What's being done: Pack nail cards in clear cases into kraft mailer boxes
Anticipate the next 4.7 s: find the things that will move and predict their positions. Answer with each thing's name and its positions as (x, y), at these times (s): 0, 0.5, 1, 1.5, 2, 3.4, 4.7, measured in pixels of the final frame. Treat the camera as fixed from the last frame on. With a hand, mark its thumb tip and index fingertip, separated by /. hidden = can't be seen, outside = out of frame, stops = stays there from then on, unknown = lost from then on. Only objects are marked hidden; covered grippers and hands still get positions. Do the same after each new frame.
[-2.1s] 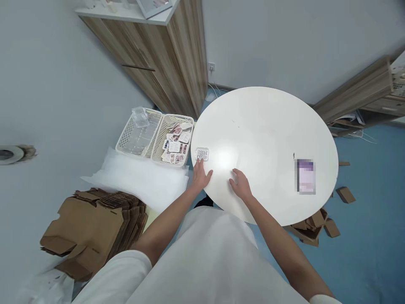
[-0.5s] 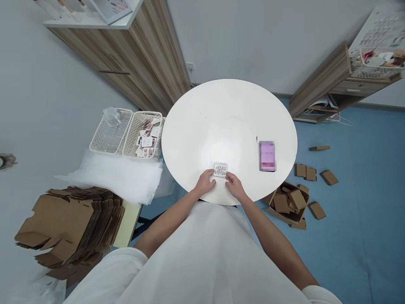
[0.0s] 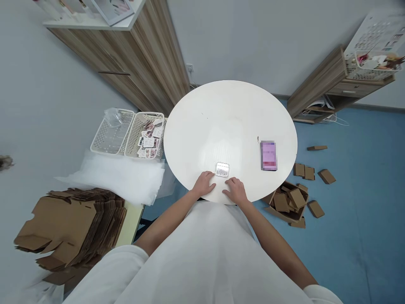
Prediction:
left hand: (214, 184)/(215, 175) (208, 183)/(210, 183) (204, 181)/(206, 182) (203, 177)/(209, 174) (211, 187)/(213, 180) (207, 172)/(206, 172) (209, 187)/(213, 180)
right hand: (225, 188)/(225, 183) (227, 184)/(226, 186) (232, 186)/(231, 188) (231, 181)/(230, 178) (223, 187)/(224, 182) (224, 171)/(224, 174) (218, 190)/(218, 183)

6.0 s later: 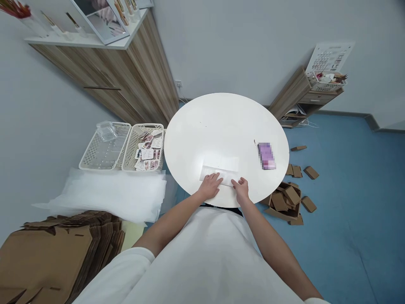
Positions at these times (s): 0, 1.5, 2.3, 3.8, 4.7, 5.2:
left hand: (219, 189)/(224, 180) (223, 197)/(221, 184) (217, 179)/(215, 182) (227, 189)/(226, 174) (219, 179)/(217, 178) (218, 177)/(214, 177)
right hand: (233, 180)/(241, 177) (228, 184)/(227, 173) (227, 183)/(224, 172) (232, 188)/(224, 174) (229, 173)/(231, 168) (231, 181)/(228, 174)

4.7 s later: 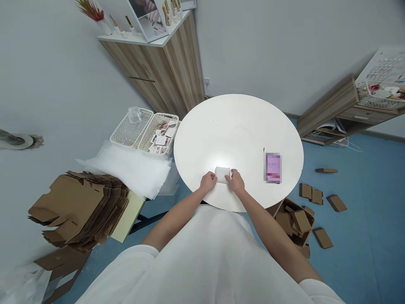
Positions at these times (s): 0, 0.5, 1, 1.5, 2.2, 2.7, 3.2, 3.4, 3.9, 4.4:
white foam wrapping sheet: (223, 175) (222, 175) (217, 172) (188, 151) (183, 144) stops
left hand: (216, 179)/(215, 178) (216, 177)/(212, 176) (209, 175)/(210, 172) (182, 160)/(181, 153) (178, 156)/(176, 145) (174, 156)/(171, 147) (159, 180)/(161, 178) (143, 188)/(146, 186) (87, 217)/(94, 208) (60, 239)/(57, 235)
right hand: (227, 176)/(231, 171) (226, 184)/(226, 177) (222, 179)/(220, 174) (189, 159)/(193, 152) (183, 153)/(189, 144) (184, 156)/(190, 149) (173, 171)/(174, 169) (163, 178)/(164, 176) (128, 194)/(132, 190) (106, 199)/(102, 195)

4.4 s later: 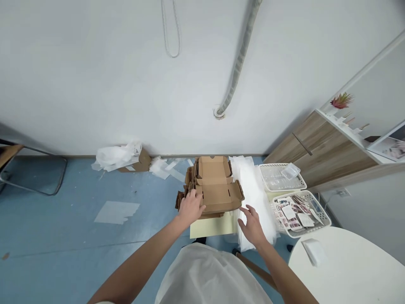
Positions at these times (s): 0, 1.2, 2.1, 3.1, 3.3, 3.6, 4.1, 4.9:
kraft mailer box: (216, 186) (214, 186) (219, 188) outside outside outside outside outside
left hand: (204, 206)/(202, 197) (192, 195)/(193, 189) (198, 183)/(201, 177) outside/(342, 299) outside outside outside outside
right hand: (242, 220)/(240, 209) (239, 200)/(236, 196) (246, 210)/(247, 203) outside outside outside outside outside

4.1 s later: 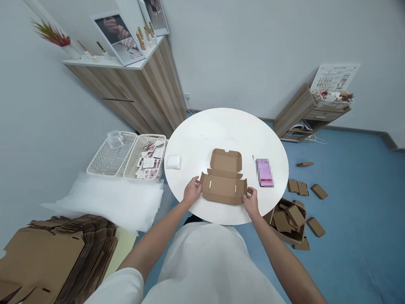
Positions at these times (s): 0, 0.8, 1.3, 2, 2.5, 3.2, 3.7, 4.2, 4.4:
kraft mailer box: (224, 179) (224, 178) (223, 176) (221, 178) (218, 182) stops
left hand: (200, 185)/(199, 177) (210, 199)/(215, 191) (211, 196)/(216, 177) (212, 199)/(217, 178) (197, 194)/(191, 181) (200, 197)/(202, 190) (203, 192)/(204, 190) stops
right hand: (244, 196)/(248, 188) (238, 172)/(238, 166) (238, 176)/(235, 174) (225, 201)/(226, 178) (225, 204)/(225, 182) (224, 208)/(224, 185) (222, 207)/(223, 184) (223, 210)/(223, 185) (223, 211)/(222, 187)

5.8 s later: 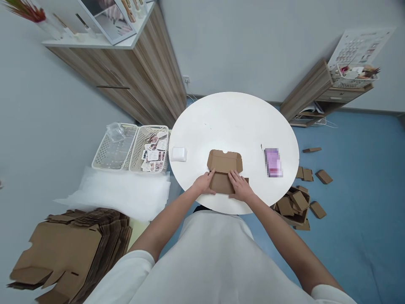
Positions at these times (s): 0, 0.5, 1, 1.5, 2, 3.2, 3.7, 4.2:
kraft mailer box: (223, 172) (227, 172) (228, 171) (225, 172) (225, 170) (233, 165) stops
left hand: (216, 196)/(215, 172) (216, 194)/(215, 171) (221, 192)/(217, 170) (210, 185)/(208, 175) (216, 184)/(210, 176) (219, 177)/(217, 172) (211, 178)/(209, 174) (177, 161)/(171, 159)
right hand: (229, 197)/(228, 174) (244, 189)/(249, 182) (239, 185)/(241, 183) (238, 187)/(239, 184) (236, 185)/(241, 181) (253, 181)/(246, 181) (252, 182)/(253, 175) (196, 169)/(198, 163)

